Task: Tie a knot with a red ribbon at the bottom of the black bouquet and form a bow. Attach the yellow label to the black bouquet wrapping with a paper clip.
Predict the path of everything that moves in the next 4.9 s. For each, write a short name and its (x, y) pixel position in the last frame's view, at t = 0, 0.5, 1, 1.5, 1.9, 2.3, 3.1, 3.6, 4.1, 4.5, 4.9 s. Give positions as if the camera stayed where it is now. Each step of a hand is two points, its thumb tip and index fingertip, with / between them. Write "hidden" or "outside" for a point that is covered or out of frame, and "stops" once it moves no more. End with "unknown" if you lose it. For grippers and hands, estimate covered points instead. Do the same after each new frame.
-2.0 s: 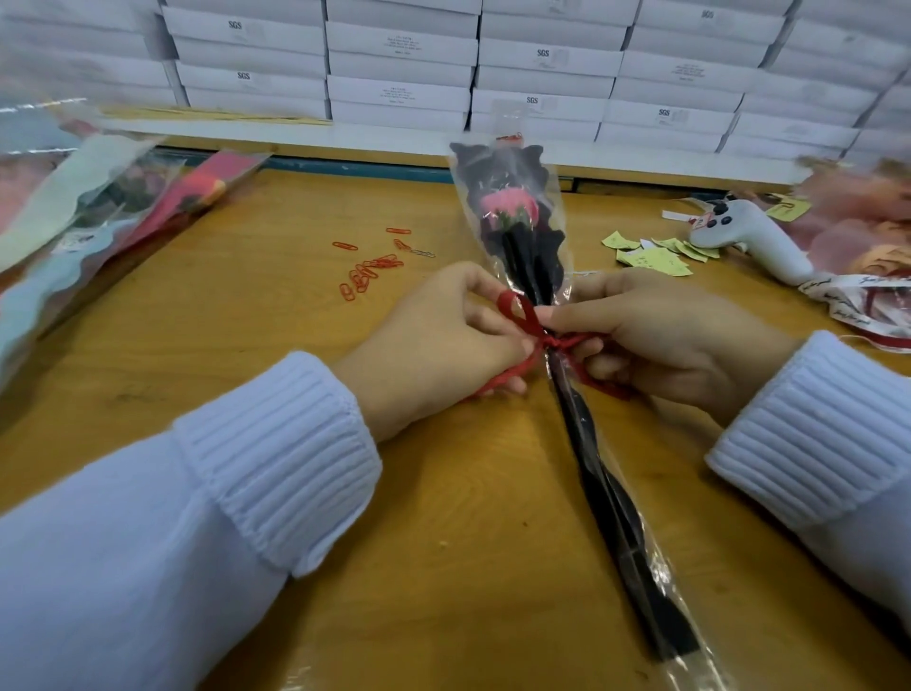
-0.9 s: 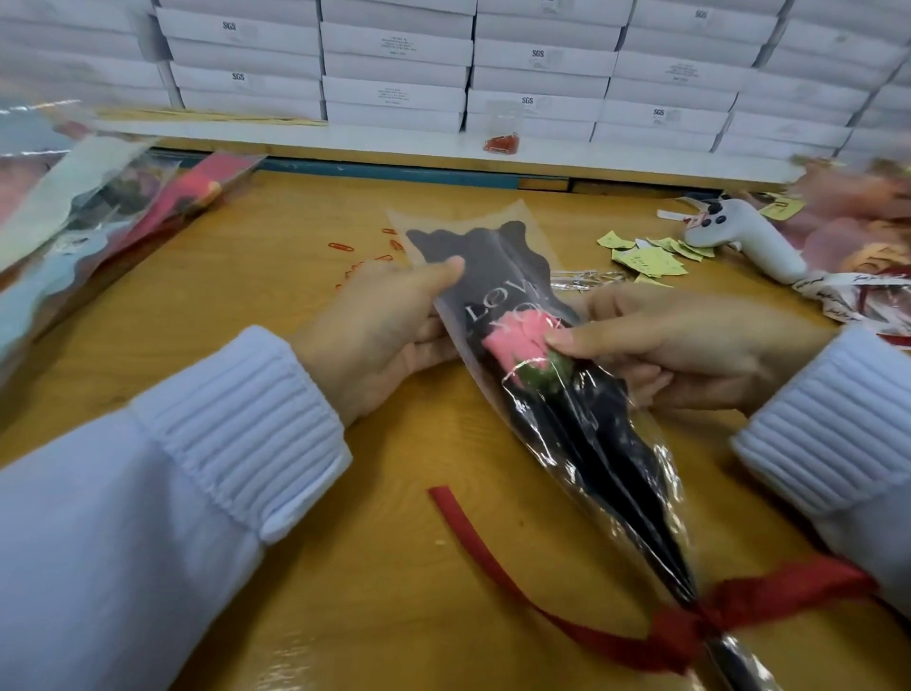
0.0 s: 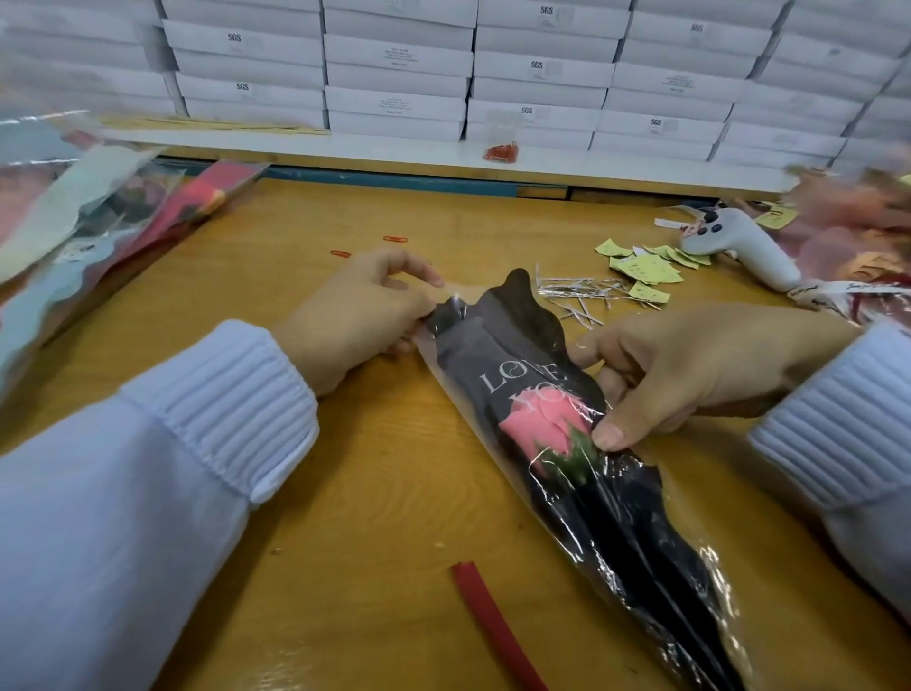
black-wrapped pink rose bouquet: (598, 506) (600, 507) (602, 514) (608, 509) (604, 508) (614, 517) (623, 518) (627, 525) (636, 532) (655, 529) (654, 533)
red ribbon: (494, 627) (496, 635) (473, 644) (461, 640) (454, 647) (449, 662) (479, 665) (486, 668) (492, 673) (477, 683) (479, 687)
yellow handwritten label: (649, 293) (649, 293) (649, 293) (667, 277) (626, 244) (577, 244) (492, 305) (494, 326) (487, 325) (511, 306) (510, 302)
left hand: (430, 294)/(446, 281) (453, 292)/(448, 283) (460, 295)/(452, 286) (461, 294)/(451, 298) (459, 297)/(460, 283) (468, 300)/(458, 292) (453, 240)/(469, 297) (487, 283)/(490, 317) (490, 270)/(490, 311) (488, 261)/(511, 292) (500, 272)/(511, 297)
right hand: (555, 426)/(590, 413) (576, 312)/(585, 329) (663, 285)/(666, 298) (655, 283)/(672, 293) (610, 259)/(583, 234) (577, 212)/(555, 221) (498, 308)/(504, 314) (487, 275)/(478, 277) (483, 295)/(485, 305) (506, 262)/(499, 261) (514, 266)/(501, 270)

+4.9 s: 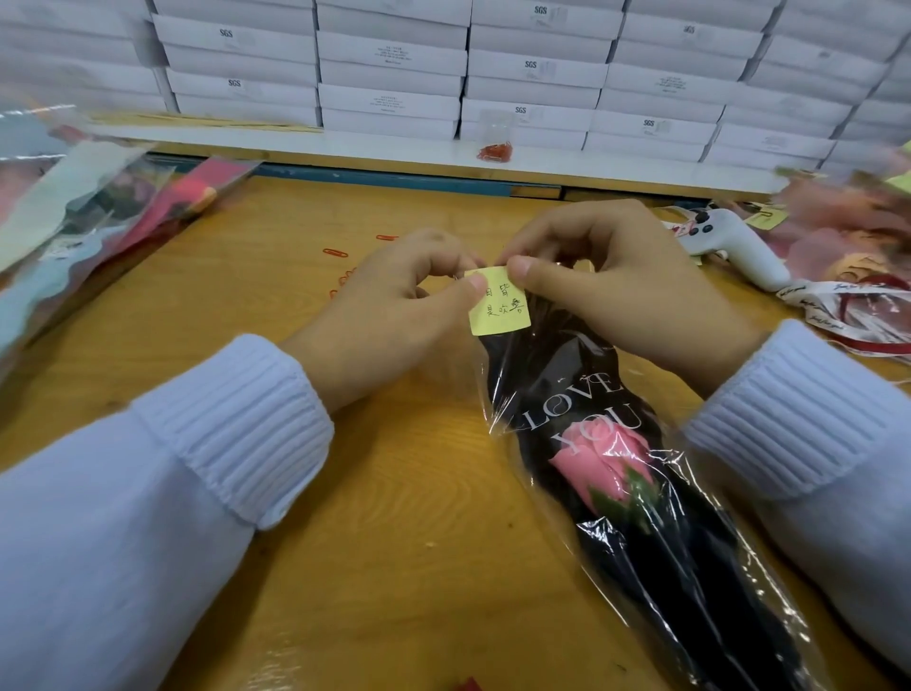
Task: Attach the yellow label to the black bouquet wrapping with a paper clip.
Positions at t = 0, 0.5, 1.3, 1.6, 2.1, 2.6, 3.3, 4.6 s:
red paper clip: hidden hidden hidden hidden hidden hidden (342, 293) (408, 250)
left hand: (492, 271)/(502, 296) (485, 262)/(500, 245) (498, 272)/(505, 276) (497, 275)/(502, 278) (364, 285)/(355, 263) (353, 277)/(355, 280) (349, 278)/(327, 299) (401, 193)/(414, 243)
right hand: (506, 265)/(493, 269) (504, 275)/(491, 265) (508, 282)/(504, 278) (510, 283)/(501, 278) (516, 286)/(507, 284) (513, 287)/(504, 281) (515, 285)/(507, 281) (513, 276)/(509, 267)

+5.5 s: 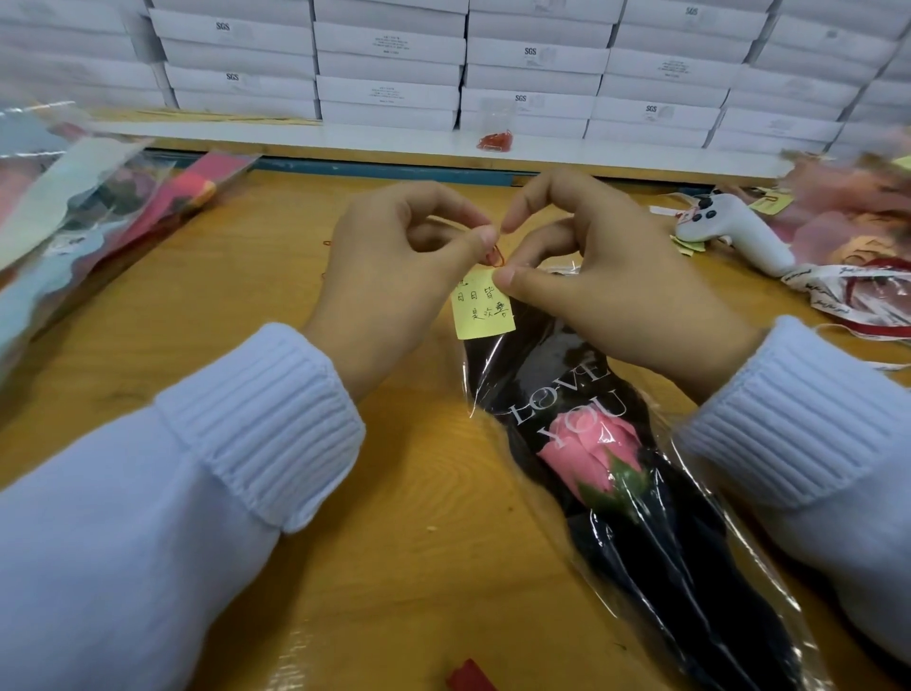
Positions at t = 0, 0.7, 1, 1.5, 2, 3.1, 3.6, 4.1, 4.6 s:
black-wrapped pink rose bouquet: (633, 516) (636, 516) (636, 520) (636, 520) (639, 520) (639, 520) (639, 517) (628, 508) (605, 475)
red ribbon: (470, 677) (471, 676) (466, 677) (467, 677) (464, 679) (467, 684) (469, 682) (460, 678) (417, 662)
yellow handwritten label: (483, 303) (493, 304) (489, 306) (496, 308) (497, 304) (501, 308) (495, 301) (468, 284) (443, 262)
red paper clip: (494, 255) (497, 260) (495, 257) (496, 270) (500, 283) (514, 285) (513, 280) (477, 267) (446, 252)
left hand: (494, 221)/(498, 216) (498, 254)/(512, 242) (489, 240)/(505, 233) (501, 252)/(516, 248) (502, 265)/(518, 267) (501, 270)/(507, 233) (495, 262)/(497, 237) (457, 250)/(467, 238) (422, 196)/(398, 171)
right hand: (491, 274)/(501, 228) (500, 277)/(500, 249) (496, 278)/(498, 250) (500, 278)/(504, 250) (500, 275)/(507, 249) (500, 303)/(515, 285) (504, 292)/(508, 275) (532, 275)/(537, 255) (542, 320)/(520, 270)

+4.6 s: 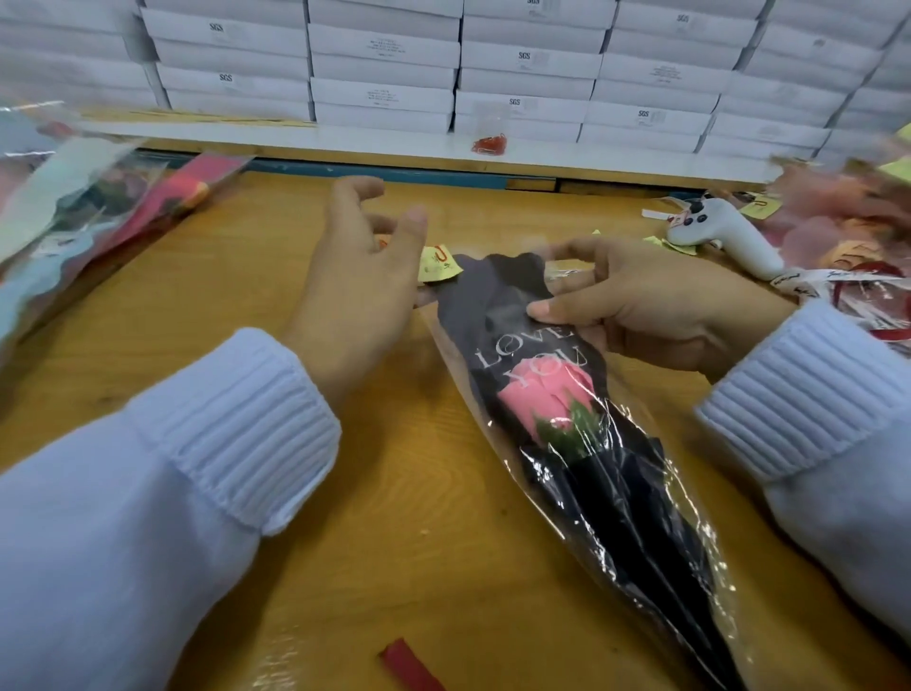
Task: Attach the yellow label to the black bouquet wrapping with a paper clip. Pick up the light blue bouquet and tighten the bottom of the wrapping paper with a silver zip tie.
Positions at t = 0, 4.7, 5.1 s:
black-wrapped pink rose bouquet: (598, 477) (882, 228) (882, 228)
yellow handwritten label: (437, 265) (789, 237) (789, 237)

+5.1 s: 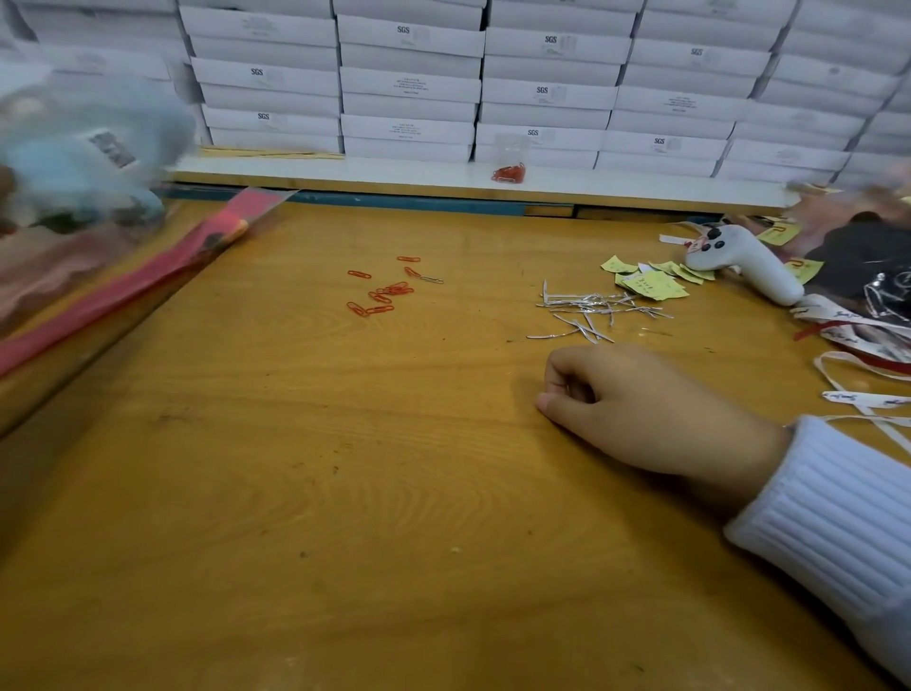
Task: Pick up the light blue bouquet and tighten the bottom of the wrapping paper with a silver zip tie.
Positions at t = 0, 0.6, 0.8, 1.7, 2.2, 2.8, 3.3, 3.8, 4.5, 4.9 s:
light blue wrapped rose bouquet: hidden hidden (565, 367) (566, 389) (565, 397) (554, 410) (551, 388) (559, 387) (564, 378) (556, 376)

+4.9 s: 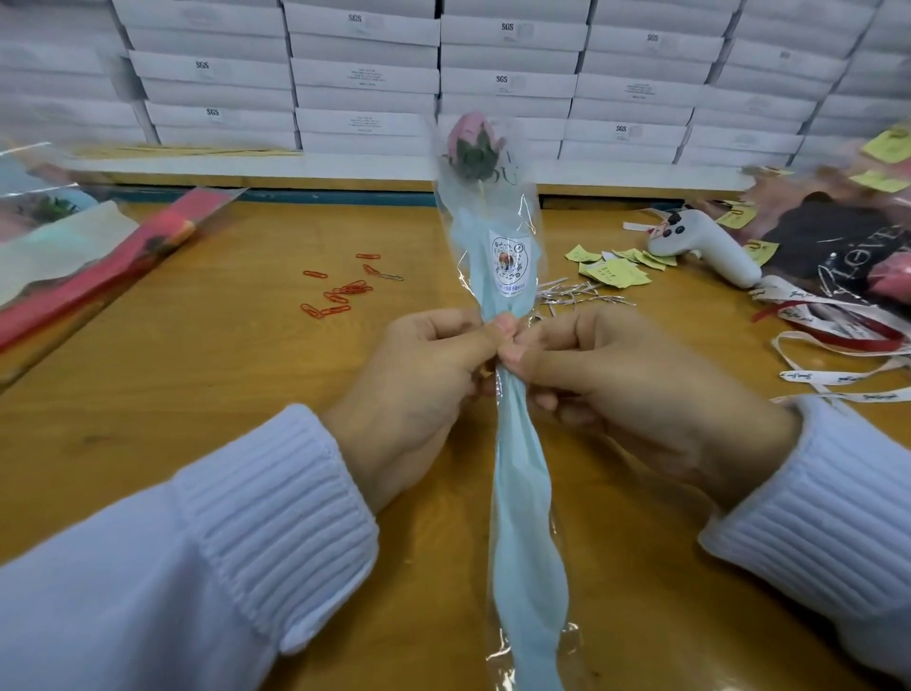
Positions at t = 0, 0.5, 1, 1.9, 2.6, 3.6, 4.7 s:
silver twist tie: hidden hidden hidden hidden (564, 296) (590, 245) (520, 333)
left hand: (514, 323)/(508, 358) (512, 317)/(522, 321) (526, 334)/(524, 340) (518, 341)/(525, 354) (522, 342)/(530, 359) (524, 347)/(528, 361) (519, 343)/(536, 348)
right hand: (487, 356)/(498, 384) (506, 362)/(485, 373) (491, 363)/(503, 382) (530, 323)/(526, 333) (573, 301)/(575, 311) (584, 247)/(583, 233) (532, 345)/(514, 338)

